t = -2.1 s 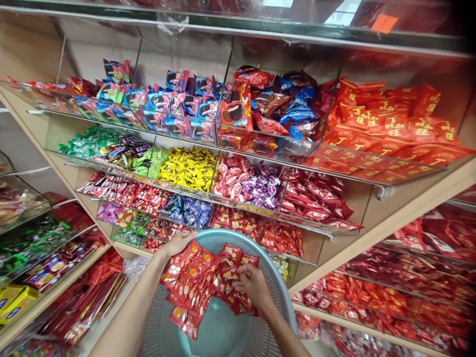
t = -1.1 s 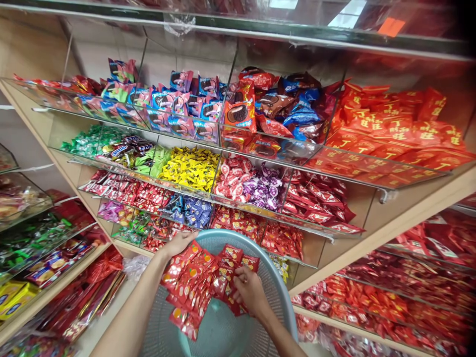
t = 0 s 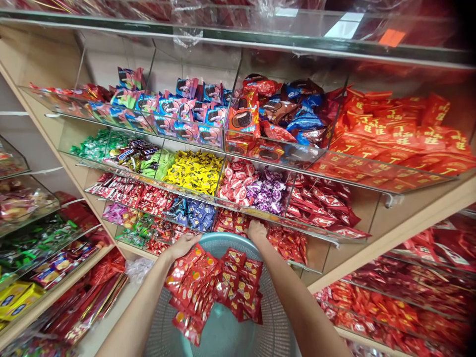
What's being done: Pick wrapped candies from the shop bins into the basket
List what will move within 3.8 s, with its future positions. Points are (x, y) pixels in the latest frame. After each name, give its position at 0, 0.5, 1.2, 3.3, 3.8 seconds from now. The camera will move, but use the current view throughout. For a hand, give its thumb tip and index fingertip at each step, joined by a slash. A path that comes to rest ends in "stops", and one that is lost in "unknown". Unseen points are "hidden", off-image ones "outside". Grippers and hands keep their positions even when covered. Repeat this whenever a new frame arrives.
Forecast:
red and gold candy packet: hidden (249, 229) (252, 268) hidden hidden
right hand: (247, 231)/(251, 227) (250, 230)/(255, 224) (249, 291)/(243, 275) (237, 264)/(235, 245) (266, 257)/(266, 247)

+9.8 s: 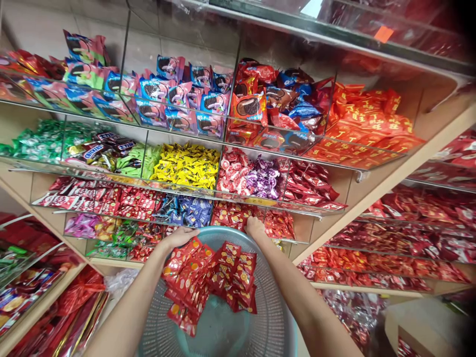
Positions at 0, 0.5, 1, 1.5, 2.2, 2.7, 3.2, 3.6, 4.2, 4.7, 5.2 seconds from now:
red and gold candy packet: hidden hidden (245, 224) (245, 219) (243, 254) hidden hidden hidden hidden hidden hidden
red and gold candy packet: hidden hidden hidden hidden hidden hidden hidden (240, 217) (244, 255) stops
right hand: (248, 226)/(248, 223) (247, 228)/(248, 226) (244, 224)/(251, 220) (245, 220)/(251, 213) (246, 258)/(243, 247) (246, 223)/(241, 215) (241, 224)/(232, 214) (244, 222)/(238, 211) (246, 262)/(244, 246) (244, 284)/(239, 266) (247, 280)/(245, 267)

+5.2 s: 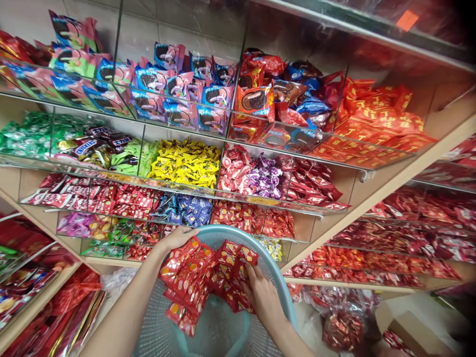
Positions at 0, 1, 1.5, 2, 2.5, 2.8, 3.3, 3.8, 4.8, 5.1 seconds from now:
red and gold candy packet: hidden (242, 223) (239, 222) (248, 225) (234, 256) hidden hidden hidden hidden hidden
right hand: (248, 281)/(246, 267) (236, 225)/(236, 222) (238, 224)/(238, 227) (253, 221)/(250, 223) (242, 252)/(243, 256) (246, 230)/(248, 238) (220, 222)/(235, 211) unknown

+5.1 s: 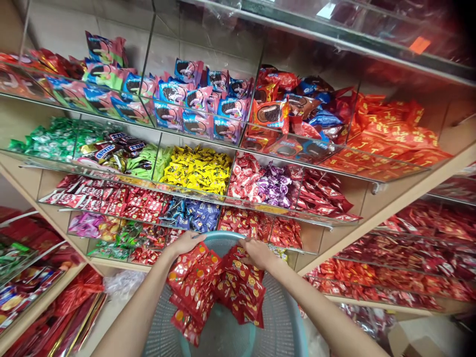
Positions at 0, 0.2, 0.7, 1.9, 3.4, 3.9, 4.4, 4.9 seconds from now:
light blue plastic basket: (225, 310) (224, 309) (223, 306) (223, 299) (223, 297) (223, 300) stops
red and gold candy packet: hidden hidden hidden hidden (252, 226) (252, 228) (257, 229) (245, 256)
right hand: (243, 260)/(241, 247) (240, 250)/(242, 244) (229, 219)/(232, 225) (265, 251)/(267, 257) (252, 232)/(252, 230) (248, 231)/(250, 234) (256, 225)/(257, 230) (253, 254)/(255, 260)

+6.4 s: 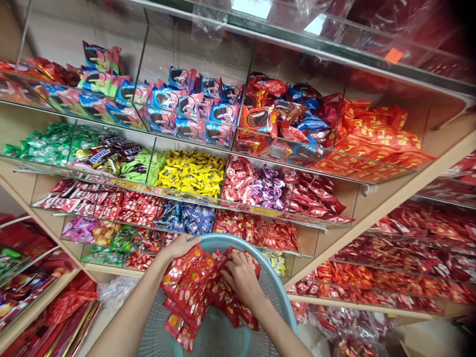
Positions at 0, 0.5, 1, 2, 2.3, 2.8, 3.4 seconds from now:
red and gold candy packet: hidden hidden hidden (238, 234) (222, 239) (221, 246) (219, 253)
right hand: (223, 271)/(226, 270) (247, 248)/(244, 250) (233, 230)/(236, 233) (235, 229)/(238, 231) (228, 242)/(233, 246) (226, 248)/(230, 252) (230, 251)/(233, 251)

